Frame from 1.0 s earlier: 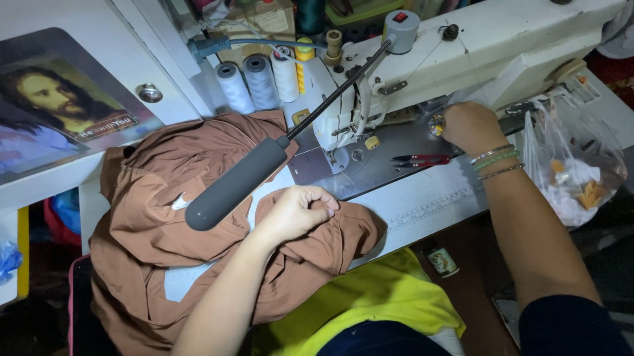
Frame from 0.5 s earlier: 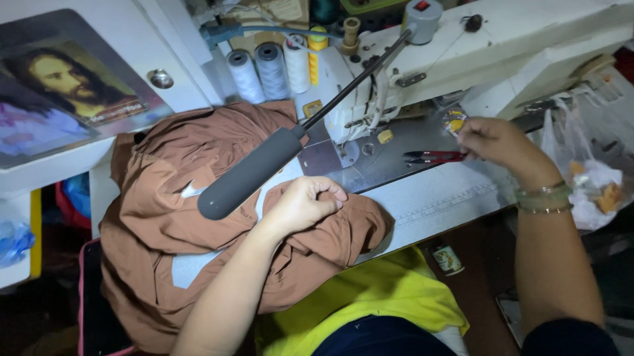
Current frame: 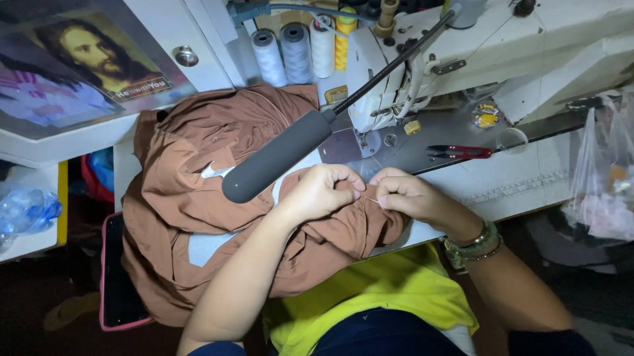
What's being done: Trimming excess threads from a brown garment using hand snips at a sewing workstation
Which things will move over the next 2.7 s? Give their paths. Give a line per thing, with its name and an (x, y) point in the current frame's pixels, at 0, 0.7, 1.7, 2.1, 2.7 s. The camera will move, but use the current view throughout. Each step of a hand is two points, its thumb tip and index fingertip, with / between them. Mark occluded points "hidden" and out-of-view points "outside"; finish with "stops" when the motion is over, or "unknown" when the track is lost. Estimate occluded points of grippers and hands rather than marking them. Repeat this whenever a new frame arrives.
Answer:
left hand: (361, 193)/(367, 186) (353, 197)/(358, 185) (352, 201)/(354, 186) (351, 199)/(352, 183) (346, 196)/(346, 185)
right hand: (381, 201)/(387, 209) (382, 206)/(393, 215) (376, 203)/(387, 211) (375, 200)/(383, 210) (371, 199)/(377, 202)

